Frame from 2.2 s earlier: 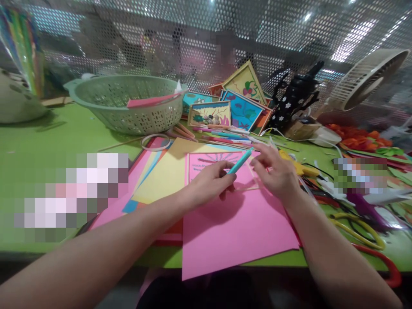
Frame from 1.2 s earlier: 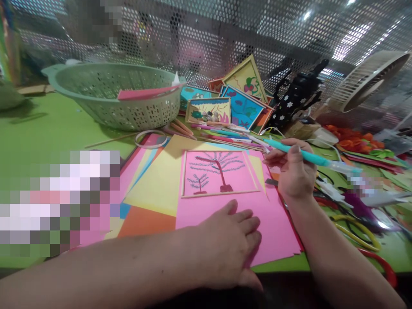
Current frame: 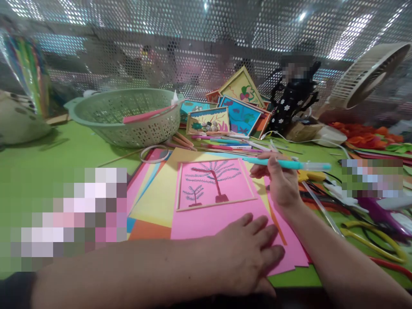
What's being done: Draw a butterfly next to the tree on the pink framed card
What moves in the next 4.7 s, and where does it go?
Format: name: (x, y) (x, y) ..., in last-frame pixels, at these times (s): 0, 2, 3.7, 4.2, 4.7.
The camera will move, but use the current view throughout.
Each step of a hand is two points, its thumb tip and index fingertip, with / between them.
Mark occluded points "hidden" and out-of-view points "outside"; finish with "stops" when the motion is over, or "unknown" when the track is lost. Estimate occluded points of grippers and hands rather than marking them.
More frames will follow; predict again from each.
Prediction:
teal marker pen: (283, 163) (266, 185) (292, 177) (295, 177) (288, 177)
left hand: (281, 299)/(282, 246) (275, 278)/(276, 266) unknown
right hand: (269, 155)/(259, 159) (243, 174)/(252, 182) (266, 167)/(263, 170) (269, 166)/(266, 169) (264, 169)/(263, 172)

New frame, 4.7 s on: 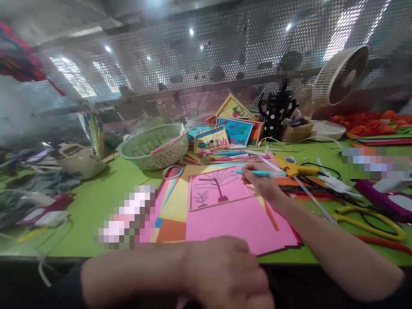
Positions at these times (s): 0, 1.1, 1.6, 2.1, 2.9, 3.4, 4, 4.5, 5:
teal marker pen: (260, 173) (250, 174) stops
right hand: (241, 170)/(244, 173) (231, 173)/(237, 181) (233, 174)/(237, 179) (233, 173)/(237, 178) (234, 175)/(237, 179) stops

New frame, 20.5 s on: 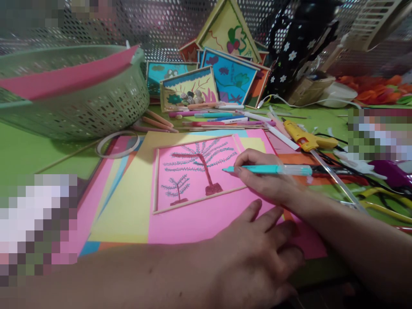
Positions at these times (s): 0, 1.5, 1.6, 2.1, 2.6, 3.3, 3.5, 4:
right hand: (232, 169)/(234, 173) (235, 168)/(237, 172) (236, 168)/(237, 173) (236, 168)/(238, 172) (236, 168)/(239, 172) (237, 168)/(240, 173) (238, 168)/(242, 173) (242, 168)/(244, 172)

